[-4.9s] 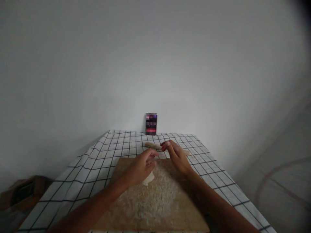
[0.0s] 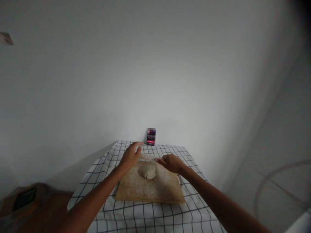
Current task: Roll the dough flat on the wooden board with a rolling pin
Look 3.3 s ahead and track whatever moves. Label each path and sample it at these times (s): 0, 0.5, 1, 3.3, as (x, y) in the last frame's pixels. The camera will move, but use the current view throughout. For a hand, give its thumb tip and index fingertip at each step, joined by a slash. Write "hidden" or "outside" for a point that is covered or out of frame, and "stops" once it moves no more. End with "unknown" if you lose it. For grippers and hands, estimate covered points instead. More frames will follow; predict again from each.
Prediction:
wooden rolling pin: (152, 159) (152, 168) stops
right hand: (156, 158)/(164, 167) (159, 164)/(160, 168) (159, 163)/(162, 172) (157, 160)/(160, 169)

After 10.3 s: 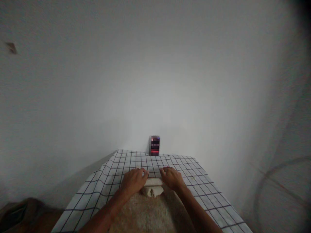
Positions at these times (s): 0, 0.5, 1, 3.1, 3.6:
wooden rolling pin: (154, 182) (155, 187) (155, 189) stops
lump of pale dough: (153, 189) (154, 193) (154, 195) (155, 196) (154, 193)
left hand: (146, 173)/(146, 174) (144, 180)/(146, 179) (146, 181)/(147, 179) (144, 185)/(145, 188) (145, 181)/(145, 185)
right hand: (162, 169)/(162, 176) (164, 176)/(163, 183) (165, 182)/(162, 188) (165, 184)/(163, 190) (165, 184)/(164, 190)

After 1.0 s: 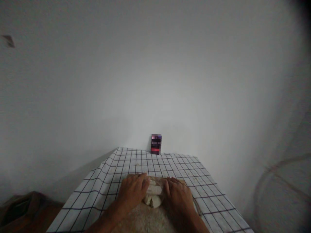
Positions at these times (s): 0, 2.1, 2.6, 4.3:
left hand: (146, 181)/(147, 179) (144, 185)/(145, 188) (145, 181)/(144, 185) (145, 182)/(146, 183)

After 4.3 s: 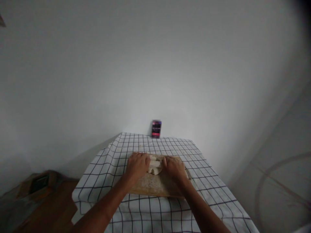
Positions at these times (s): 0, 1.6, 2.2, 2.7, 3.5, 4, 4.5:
left hand: (147, 157)/(147, 159) (149, 149)/(147, 144) (149, 160)/(149, 153) (147, 156)/(148, 157) (148, 156)/(146, 158) (147, 153)/(147, 153) (148, 161)/(148, 159)
right hand: (164, 159)/(164, 164) (163, 152)/(164, 156) (165, 161)/(162, 163) (164, 159)/(163, 162) (165, 159)/(163, 161) (163, 153)/(162, 158) (163, 162)/(160, 162)

